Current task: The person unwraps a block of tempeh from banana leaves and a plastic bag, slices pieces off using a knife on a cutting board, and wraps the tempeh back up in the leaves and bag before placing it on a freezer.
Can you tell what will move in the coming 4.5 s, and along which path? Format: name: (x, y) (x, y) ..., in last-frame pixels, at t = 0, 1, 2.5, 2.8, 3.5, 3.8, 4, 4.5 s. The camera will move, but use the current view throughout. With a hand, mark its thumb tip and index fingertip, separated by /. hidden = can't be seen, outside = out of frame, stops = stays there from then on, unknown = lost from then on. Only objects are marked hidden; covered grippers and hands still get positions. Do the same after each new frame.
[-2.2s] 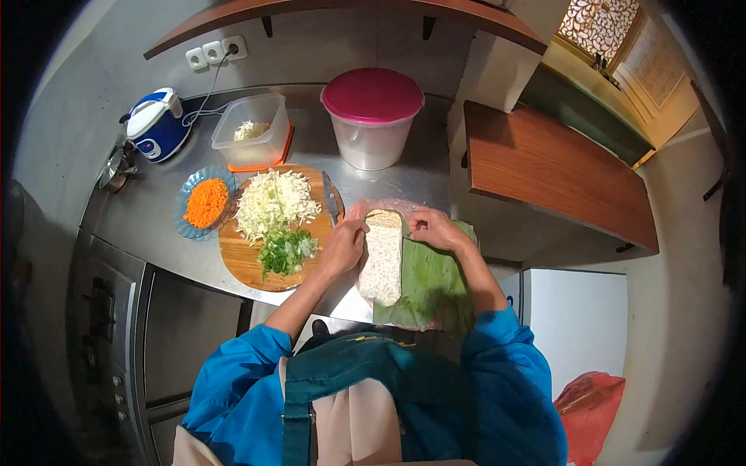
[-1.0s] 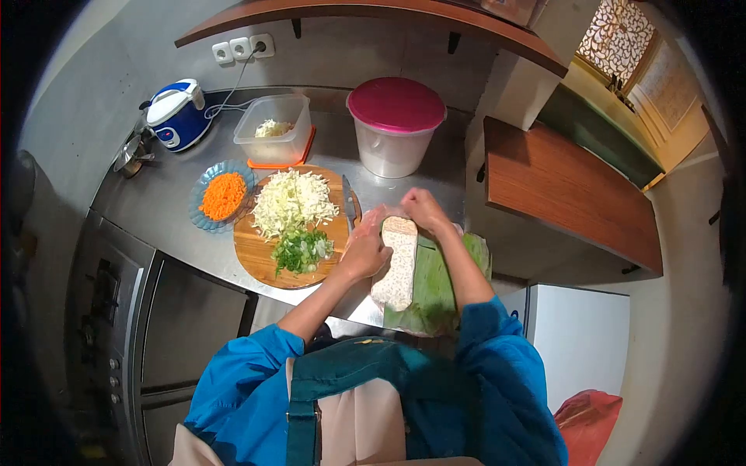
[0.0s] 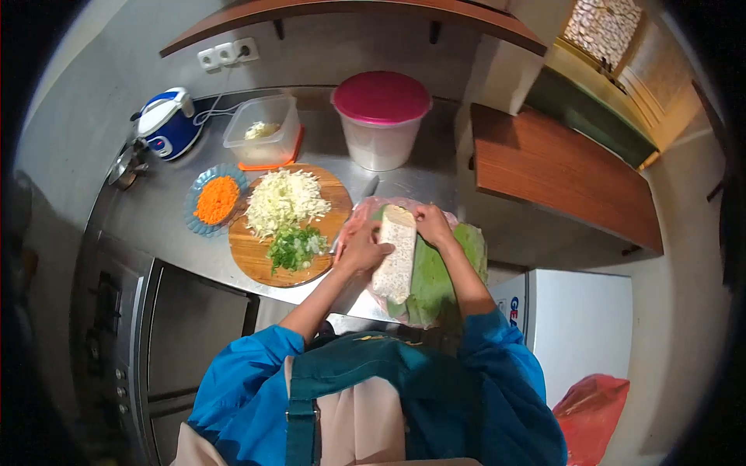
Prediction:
white tempeh block: (395, 254) (371, 265) (343, 234) (307, 226) (192, 256) (174, 267) (164, 275) (157, 273)
large banana leaf: (436, 274) (427, 280) (416, 272) stops
small banana leaf piece: hidden (361, 233) (402, 192) (448, 178) (389, 188) stops
pink plastic bag: (373, 211) (367, 238) stops
kitchen knife: (368, 190) (368, 190) (368, 190) (368, 190) (368, 190) (368, 190) (368, 190) (354, 236)
left hand: (392, 249)/(386, 231) (361, 276)/(363, 238) (337, 216)/(365, 208) (299, 214)/(320, 196) (182, 251)/(195, 234) (161, 260)/(175, 248) (151, 267)/(163, 256) (144, 263)/(155, 252)
right hand: (414, 221)/(418, 220) (409, 226)/(412, 222) (410, 175)/(411, 169) (402, 170)/(402, 161) (405, 160)/(398, 152) (409, 171)/(395, 155) (409, 174)/(405, 163) (342, 213)/(351, 209)

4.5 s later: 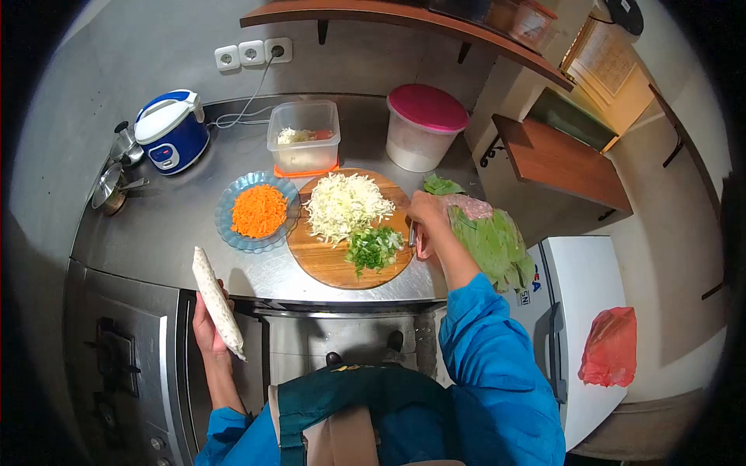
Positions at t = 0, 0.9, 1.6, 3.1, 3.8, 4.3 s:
white tempeh block: (218, 302) (265, 298) (263, 297) (277, 299) (272, 300) (313, 288)
kitchen knife: (413, 231) (355, 275) (372, 265) (363, 268) (363, 250) (393, 194)
left hand: (196, 293)/(210, 276) (253, 280)/(262, 269) (251, 281)/(260, 269) (268, 280)/(275, 269) (264, 281)/(270, 268) (321, 278)/(323, 258)
right hand: (414, 209)/(417, 205) (377, 300)/(376, 300) (389, 287)/(391, 285) (384, 288)/(385, 283) (390, 254)/(382, 247) (413, 215)/(412, 218)

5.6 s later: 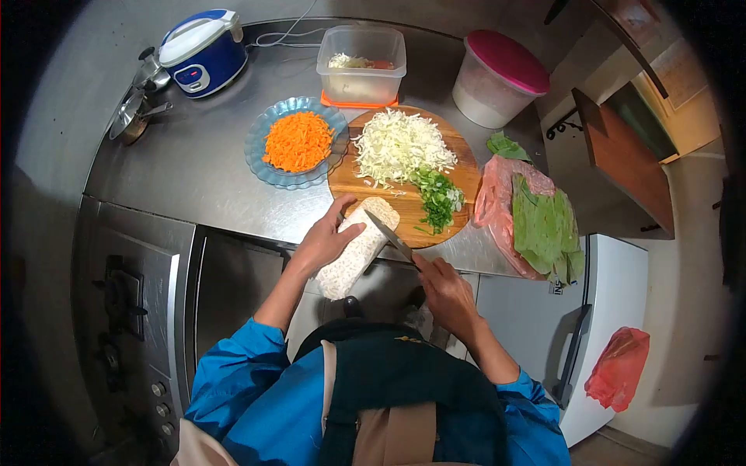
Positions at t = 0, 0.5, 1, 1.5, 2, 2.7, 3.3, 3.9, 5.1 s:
white tempeh block: (357, 248) (388, 277) (408, 260) (415, 258) (404, 226) (355, 242) stops
kitchen knife: (389, 234) (444, 207) (495, 235) (473, 211) (471, 220) (392, 234) (384, 227) (384, 227) (388, 220)
left hand: (362, 224)/(356, 208) (410, 265)/(431, 209) (439, 249)/(449, 192) (437, 238)/(440, 184) (412, 196)/(440, 203) (359, 220)/(354, 202) (359, 218)/(353, 199) (360, 218)/(356, 204) (358, 218)/(352, 206)
right hand: (425, 278)/(420, 257) (465, 246)/(472, 232) (518, 277)/(522, 266) (492, 248)/(484, 250) (485, 241)/(476, 250) (428, 277)/(422, 257) (424, 274)/(415, 251) (423, 274)/(415, 250) (419, 256)/(409, 235)

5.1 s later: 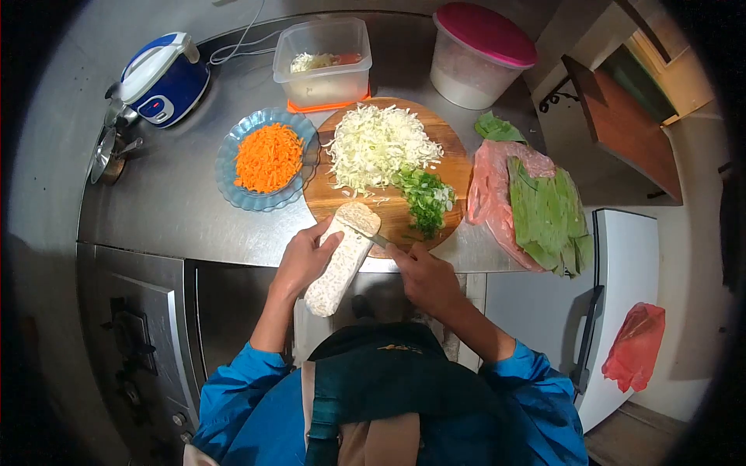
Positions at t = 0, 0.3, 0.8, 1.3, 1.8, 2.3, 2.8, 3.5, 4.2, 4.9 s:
kitchen knife: (369, 234) (377, 239) (382, 233) (386, 230) (386, 222) (369, 246) (363, 249) (364, 244) (375, 245) (386, 237)
tempeh slice: hidden hidden hidden hidden (373, 206) (382, 192) stops
right hand: (409, 270)/(395, 248) (412, 272)/(398, 248) (411, 263)/(399, 240) (410, 256)/(401, 238) (415, 245)/(406, 240) (413, 283)/(406, 266) (409, 288)/(401, 269) (406, 282)/(398, 264) (411, 278)/(400, 256) (410, 263)/(403, 248)

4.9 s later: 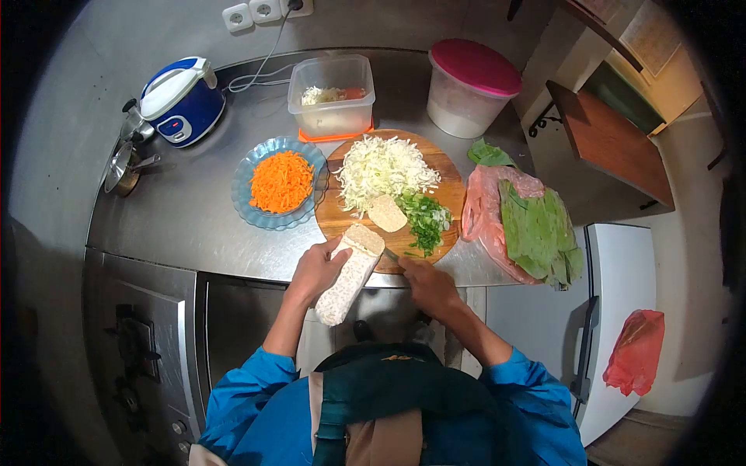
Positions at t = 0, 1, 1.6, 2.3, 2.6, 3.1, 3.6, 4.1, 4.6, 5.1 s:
kitchen knife: (389, 253) (374, 264) (373, 260) (369, 261) (373, 259) (383, 264) (387, 258) (385, 246) (375, 259) (367, 264)
right hand: (411, 276)/(404, 263) (411, 295)/(405, 282) (414, 295)/(408, 280) (410, 295)/(402, 278) (404, 285)/(397, 271) (410, 285)/(400, 269) (407, 277)/(402, 263) (409, 266)/(403, 262) (414, 288)/(410, 276) (408, 297)/(401, 281)

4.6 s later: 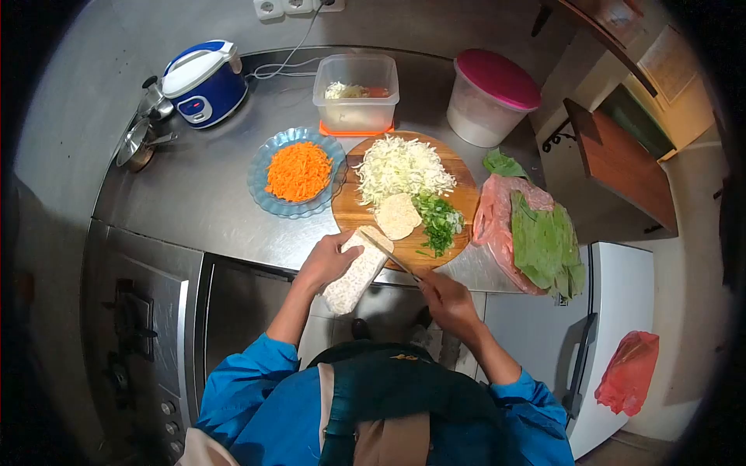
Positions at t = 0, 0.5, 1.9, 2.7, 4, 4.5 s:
white tempeh block: (357, 270) (357, 271) (356, 270) (357, 270) (314, 268) (328, 276)
kitchen knife: (389, 254) (381, 258) (389, 260) (400, 259) (411, 233) (437, 245)
left hand: (359, 249)/(358, 236) (360, 250)/(354, 233) (362, 250)/(351, 245) (361, 249)/(351, 245) (296, 240)/(318, 237) (318, 253)/(339, 243)
right hand: (425, 286)/(421, 273) (418, 294)/(413, 278) (412, 283)/(404, 263) (416, 277)/(415, 267) (423, 262)/(418, 259) (445, 273)/(438, 274)

